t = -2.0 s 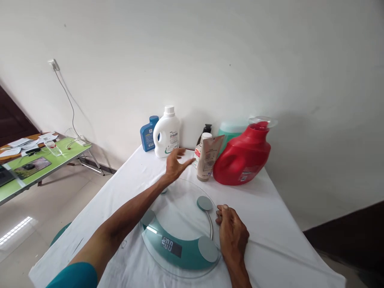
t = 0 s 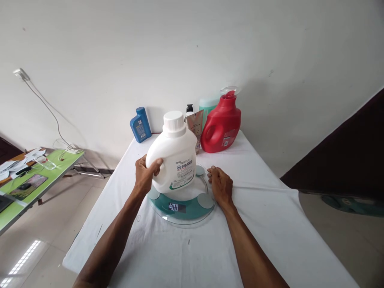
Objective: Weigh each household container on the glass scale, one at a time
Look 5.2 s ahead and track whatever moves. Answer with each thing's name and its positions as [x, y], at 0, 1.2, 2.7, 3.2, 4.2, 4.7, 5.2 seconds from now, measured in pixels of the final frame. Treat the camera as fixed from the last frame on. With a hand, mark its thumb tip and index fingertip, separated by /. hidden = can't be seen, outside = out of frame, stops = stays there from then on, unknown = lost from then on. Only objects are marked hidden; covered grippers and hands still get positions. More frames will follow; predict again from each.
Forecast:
left hand: [157, 157]/[155, 167] [146, 163]/[151, 170] [146, 167]/[149, 173] [147, 167]/[149, 173] [147, 167]/[150, 173] [147, 167]/[150, 173] [148, 167]/[152, 170]

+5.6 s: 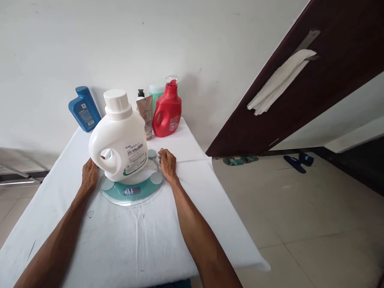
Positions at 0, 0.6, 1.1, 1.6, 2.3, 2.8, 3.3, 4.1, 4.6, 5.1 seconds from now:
white detergent jug: [119, 141] [119, 141] [119, 141] [119, 141] [119, 141] [119, 141] [119, 141] [119, 141] [120, 141] [149, 105]
left hand: [97, 157]/[104, 161] [97, 158]/[102, 163] [97, 158]/[102, 164] [98, 159]/[101, 165] [98, 159]/[100, 165] [99, 159]/[103, 163] [98, 159]/[103, 164] [78, 154]/[98, 156] [109, 148]/[108, 155] [136, 103]/[128, 119]

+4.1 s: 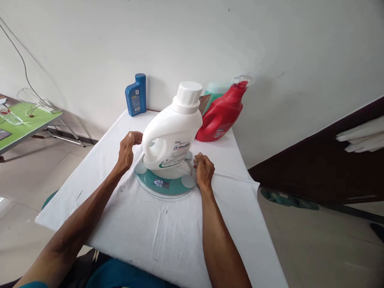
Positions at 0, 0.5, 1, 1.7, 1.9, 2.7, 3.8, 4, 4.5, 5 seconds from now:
white detergent jug: [173, 133] [174, 133] [218, 103] [241, 120] [234, 121] stops
blue plastic bottle: [136, 96] [136, 96] [136, 96] [136, 96] [136, 96] [138, 98] [176, 138] [174, 142] stops
left hand: [131, 132]/[143, 139] [162, 136]/[156, 142] [206, 97]/[188, 112] [240, 113]/[228, 116] [232, 117]/[220, 122] [141, 98]/[132, 96] [176, 144]/[169, 135] [175, 148]/[167, 139] [137, 131]/[152, 132] [132, 135]/[143, 139]

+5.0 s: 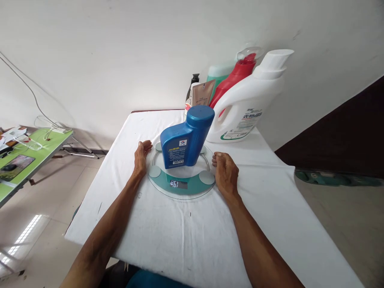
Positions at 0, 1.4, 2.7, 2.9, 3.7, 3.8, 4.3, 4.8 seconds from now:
left hand: [139, 141]/[151, 142] [141, 142]/[152, 145] [142, 144]/[152, 147] [141, 144]/[152, 147] [151, 149]/[157, 137] [158, 150]/[158, 135] [188, 151]/[173, 132] [184, 147]/[173, 139]
right hand: [219, 152]/[213, 155] [218, 153]/[211, 158] [166, 219]/[168, 227] [168, 216]/[177, 229] [171, 213]/[178, 224] stops

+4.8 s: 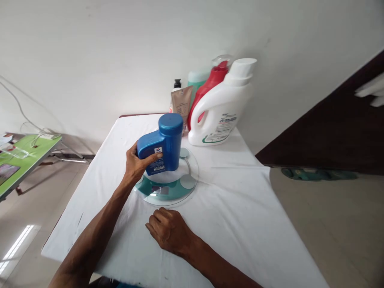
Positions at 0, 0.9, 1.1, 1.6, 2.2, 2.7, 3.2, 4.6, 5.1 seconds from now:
beige squeeze tube: [182, 104] [182, 104] [182, 104] [182, 104] [184, 108] [157, 125] [164, 138] stops
blue plastic bottle: [161, 147] [240, 135] [237, 139] [243, 137] stops
left hand: [163, 153]/[155, 144] [249, 139]/[230, 127] [246, 142]/[229, 132] [207, 122]/[194, 119] [191, 123]/[184, 120] [171, 146]/[168, 140] [172, 158]/[167, 151] [128, 146]/[141, 151] [129, 146]/[140, 152]
right hand: [151, 218]/[157, 230] [145, 223]/[152, 222] [145, 224]/[152, 222] [151, 223]/[156, 227] [155, 216]/[158, 226] [152, 216]/[158, 227] [151, 217]/[157, 227] [131, 229]/[138, 234] [131, 228]/[138, 234]

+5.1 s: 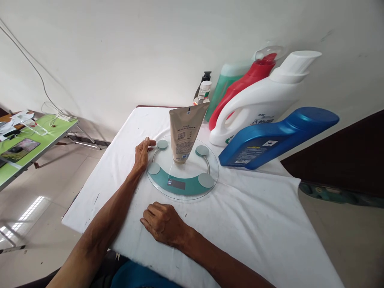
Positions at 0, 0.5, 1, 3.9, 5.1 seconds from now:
small clear bottle with white cap: [202, 94] [202, 94] [202, 94] [202, 94] [187, 125]
left hand: [147, 137]/[156, 144] [150, 138]/[157, 146] [152, 139]/[157, 146] [166, 96]/[154, 88] [194, 140]/[185, 127]

